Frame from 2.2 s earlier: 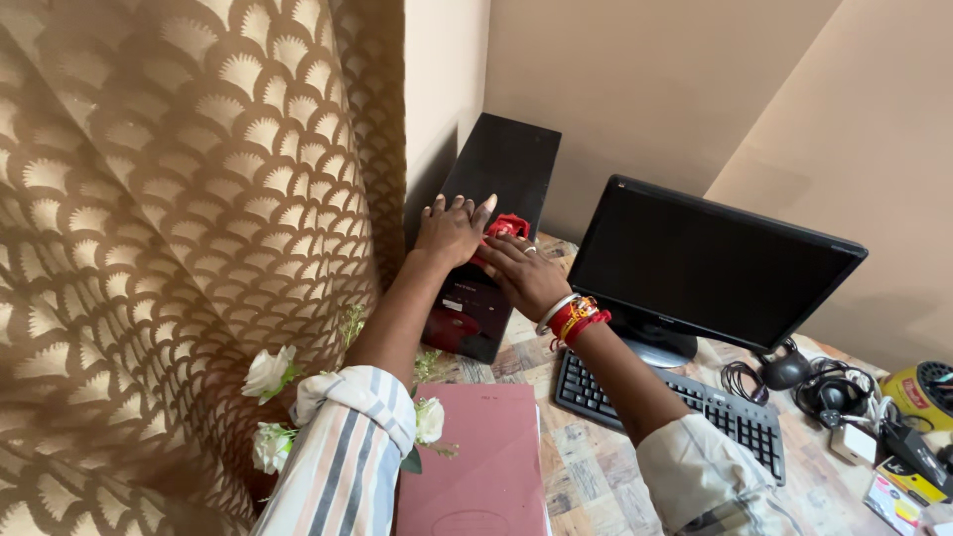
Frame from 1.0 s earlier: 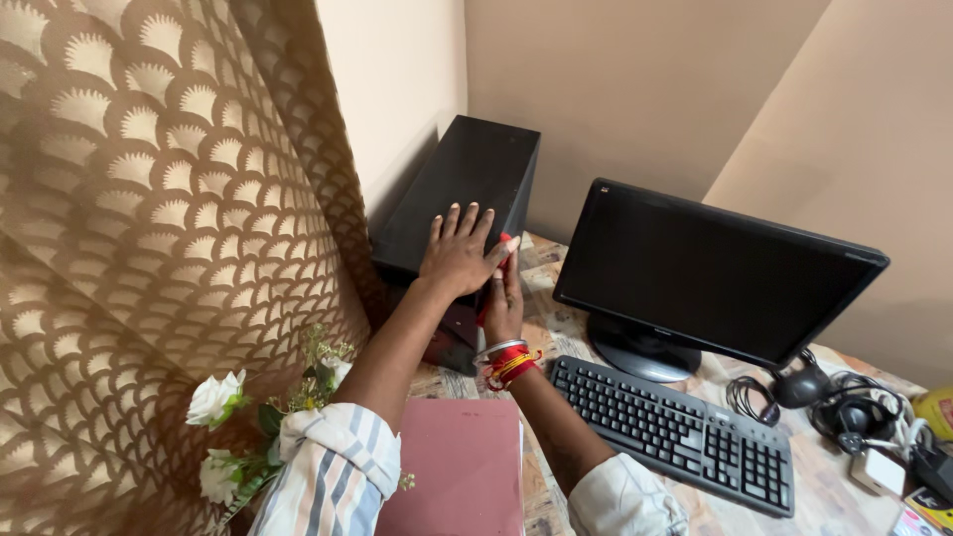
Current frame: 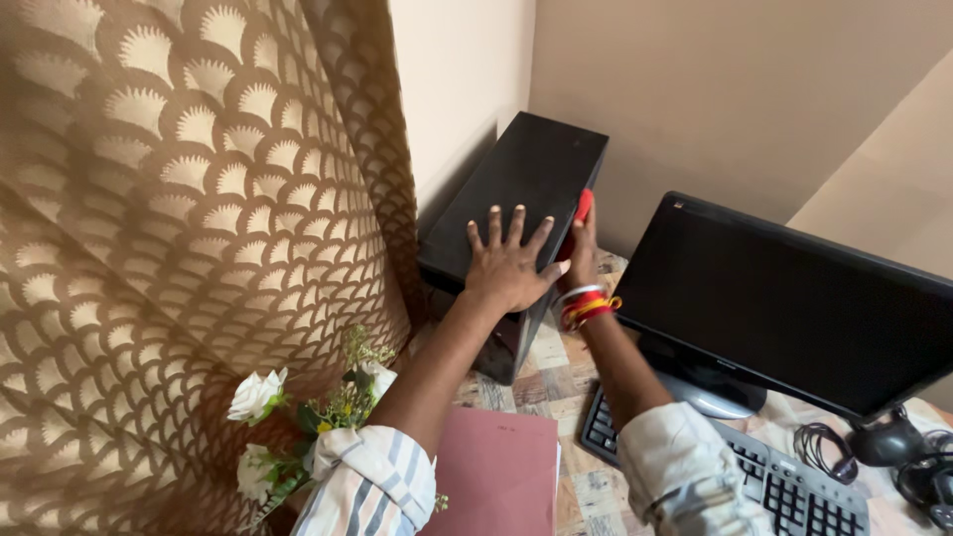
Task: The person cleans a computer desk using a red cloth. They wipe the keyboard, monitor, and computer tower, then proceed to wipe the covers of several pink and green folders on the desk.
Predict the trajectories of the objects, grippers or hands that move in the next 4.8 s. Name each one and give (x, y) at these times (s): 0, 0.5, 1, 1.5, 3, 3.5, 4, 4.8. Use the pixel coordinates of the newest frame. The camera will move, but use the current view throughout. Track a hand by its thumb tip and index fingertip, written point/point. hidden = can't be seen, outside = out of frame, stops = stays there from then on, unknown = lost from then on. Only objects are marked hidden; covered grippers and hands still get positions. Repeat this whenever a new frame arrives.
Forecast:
red cloth: (582, 208) (572, 211) (579, 183) (579, 167) (537, 291) (535, 312) (535, 293) (577, 318)
black computer tower: (514, 231) (505, 233) (500, 232) (496, 225) (502, 226) (506, 226) (512, 233) (539, 276)
left hand: (561, 268)/(545, 221) (546, 284)/(560, 251) (536, 280)/(553, 259) (523, 268)/(540, 247) (528, 272)/(542, 260) (534, 274)/(546, 258) (503, 219)/(482, 184) (532, 258)/(488, 216)
right hand: (578, 220)/(585, 191) (573, 225)/(581, 202) (581, 190)/(587, 170) (577, 175)/(584, 154) (535, 297)/(538, 276) (533, 309)/(533, 293) (534, 295)/(536, 274) (573, 336)/(579, 305)

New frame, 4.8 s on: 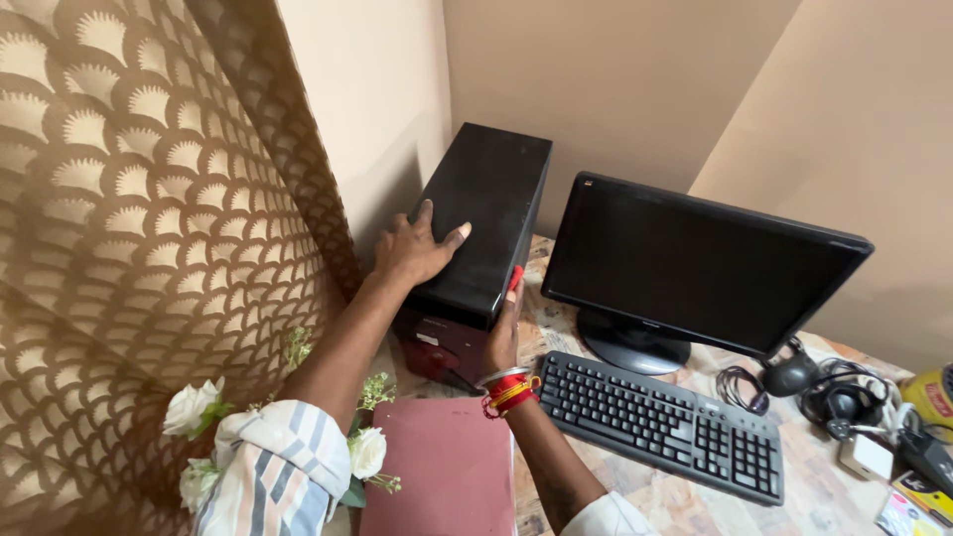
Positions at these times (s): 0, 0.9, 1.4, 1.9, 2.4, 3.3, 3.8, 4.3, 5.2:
red cloth: (515, 280) (498, 271) (469, 266) (465, 256) (477, 211) (527, 224) (499, 200) (488, 234) (520, 237)
black computer tower: (476, 246) (459, 250) (439, 245) (427, 240) stops
left hand: (466, 229)/(423, 197) (443, 236)/(406, 204) (456, 244)/(446, 192) (446, 234)/(446, 188) (449, 248)/(456, 216) (454, 254)/(456, 221) (457, 264)/(461, 232) (467, 287)/(474, 244) (484, 297)/(491, 255)
right hand: (512, 296)/(517, 269) (490, 290)/(503, 264) (452, 283)/(467, 257) (445, 278)/(457, 244) (468, 225)/(478, 195) (524, 220)/(528, 212) (490, 210)/(500, 185) (481, 250)/(486, 224) (517, 243)/(523, 233)

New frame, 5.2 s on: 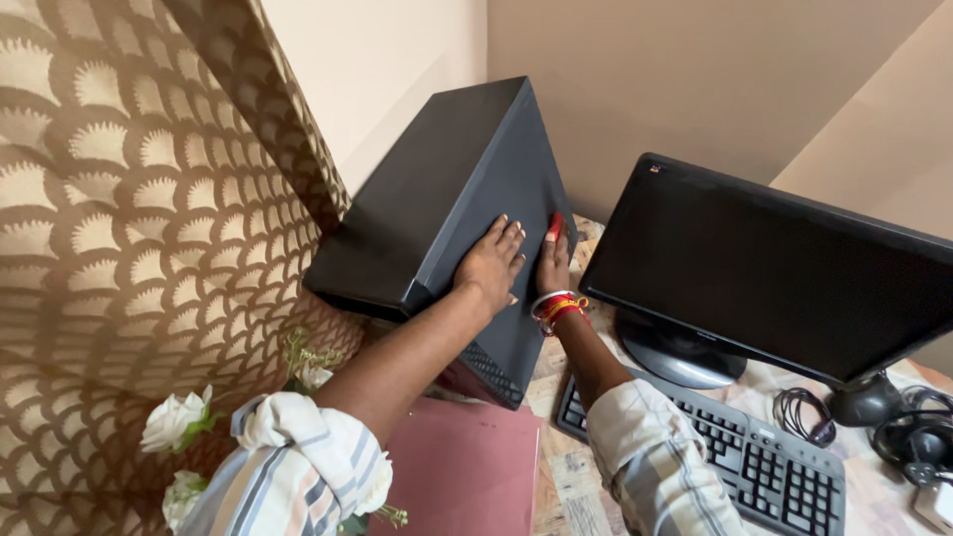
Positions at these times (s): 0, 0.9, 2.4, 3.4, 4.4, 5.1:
red cloth: (555, 228) (526, 305) (476, 292) (512, 361) (533, 361) (495, 354)
black computer tower: (454, 231) (451, 224) (436, 243) (471, 247) (502, 258) (502, 258)
left hand: (510, 300)/(522, 252) (496, 301)/(505, 260) (467, 253)/(469, 207) (520, 279)/(523, 218) (519, 358)/(535, 288) (480, 373)/(491, 314)
right hand: (551, 235)/(558, 222) (513, 315)/(530, 293) (454, 321)/(467, 279) (467, 367)/(519, 308) (516, 383)/(527, 351) (495, 387)/(474, 370)

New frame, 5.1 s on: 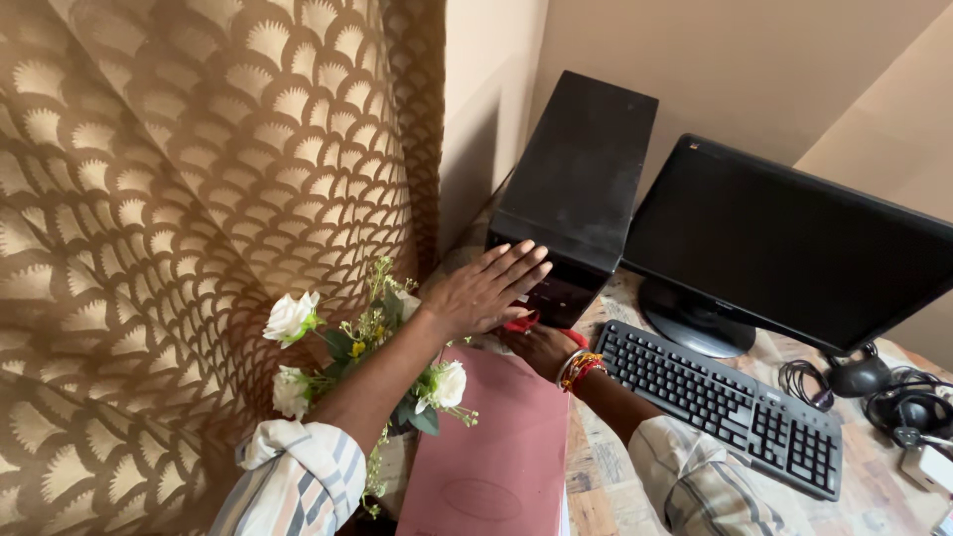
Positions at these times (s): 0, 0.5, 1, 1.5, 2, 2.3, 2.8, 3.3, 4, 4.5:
red cloth: (524, 323) (520, 328) (515, 335) (595, 314) (583, 319) (595, 323) (652, 268) (564, 235) (557, 215) (540, 171)
black computer tower: (569, 199) (569, 199) (569, 199) (557, 223) (551, 215) (553, 211) (551, 213) (537, 210) (549, 213) (523, 197)
left hand: (530, 313)/(545, 259) (534, 295)/(536, 236) (513, 222)/(485, 188) (515, 218)/(497, 211) (516, 219)/(492, 209) (539, 226)/(504, 205) (559, 232)/(548, 202) (529, 225)/(518, 198) (523, 227)/(516, 196) (527, 221)/(515, 189)
right hand: (522, 353)/(504, 336) (492, 342)/(480, 328) (558, 342)/(537, 326) (615, 261)/(602, 242) (598, 262)/(578, 258) (618, 270)/(591, 265) (633, 268)/(655, 240) (569, 253)/(567, 214) (560, 228)/(553, 203) (548, 177)/(545, 153)

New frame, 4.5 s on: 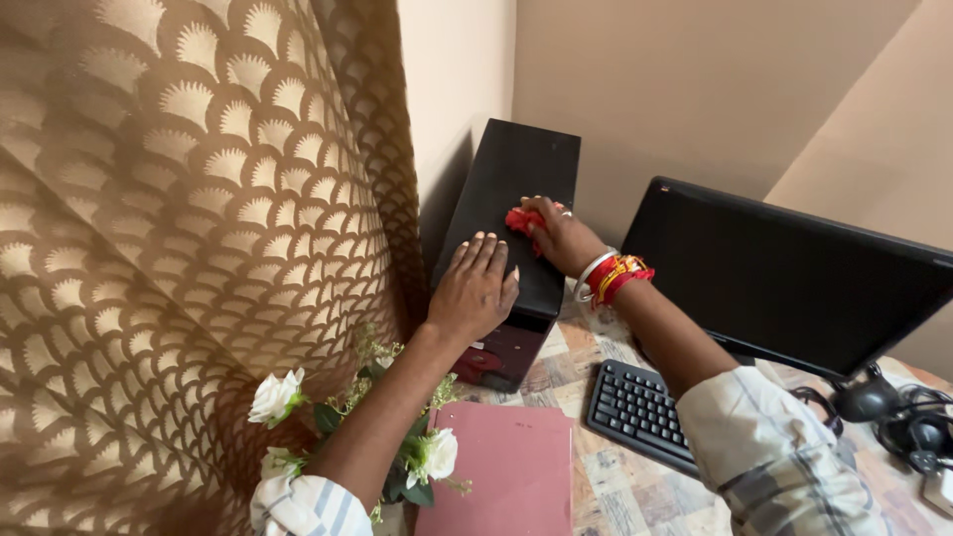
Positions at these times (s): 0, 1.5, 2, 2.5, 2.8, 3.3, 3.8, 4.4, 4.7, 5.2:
red cloth: (523, 220) (503, 249) (519, 308) (524, 405) (526, 454) (530, 524) (569, 526) outside outside outside
black computer tower: (508, 250) (499, 277) stops
pink folder: (496, 481) (496, 481) (496, 481) (496, 481) (496, 481) (496, 481) (492, 503) (508, 530) outside outside
left hand: (514, 274)/(499, 242) (510, 241)/(478, 199) (515, 275)/(491, 244) (537, 356)/(516, 308) (537, 475)/(540, 437) (455, 530)/(433, 490) (450, 528)/(421, 491) (450, 523)/(430, 499) outside/(502, 518) outside
right hand: (531, 225)/(526, 202) (516, 256)/(498, 236) (534, 316)/(515, 287) (528, 379)/(519, 360) (530, 441)/(522, 432) (542, 535)/(523, 507) (564, 525)/(576, 508) outside outside outside

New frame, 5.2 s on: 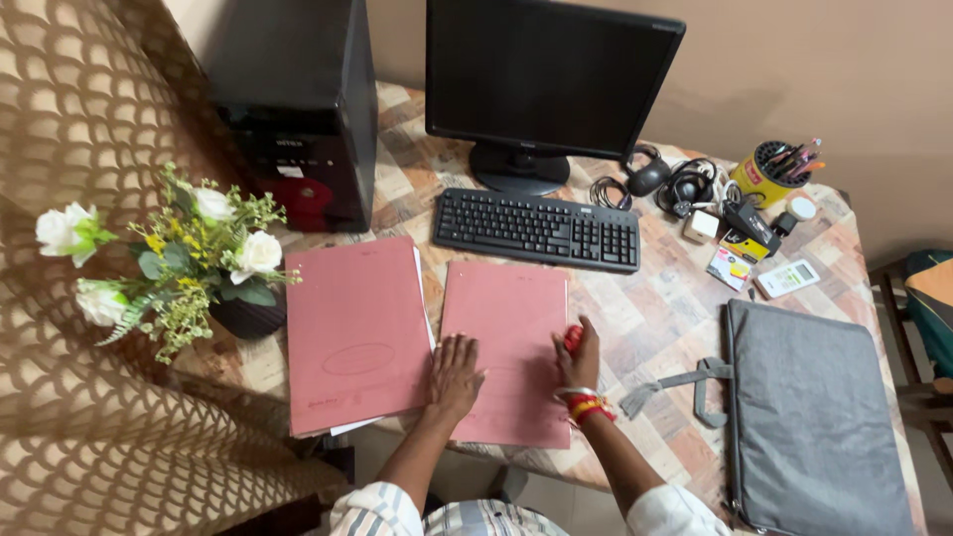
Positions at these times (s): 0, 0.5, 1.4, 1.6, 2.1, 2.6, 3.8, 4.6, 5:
red cloth: (573, 339) (516, 326) (509, 336) (498, 292) (469, 290) (479, 400) (576, 360) (527, 325) (551, 291)
left hand: (484, 372)/(473, 335) (490, 368)/(482, 334) (475, 312)/(458, 289) (477, 315)/(453, 296) (470, 306)/(451, 284) (485, 326)/(467, 304) (495, 401)/(483, 369) (511, 372)/(497, 345) (510, 362)/(504, 337)
right hand: (555, 336)/(583, 317) (516, 354)/(511, 323) (479, 346)/(464, 333) (500, 312)/(500, 283) (465, 319)/(454, 293) (499, 421)/(475, 396) (576, 383)/(574, 351) (530, 345)/(519, 315) (562, 303)/(554, 272)

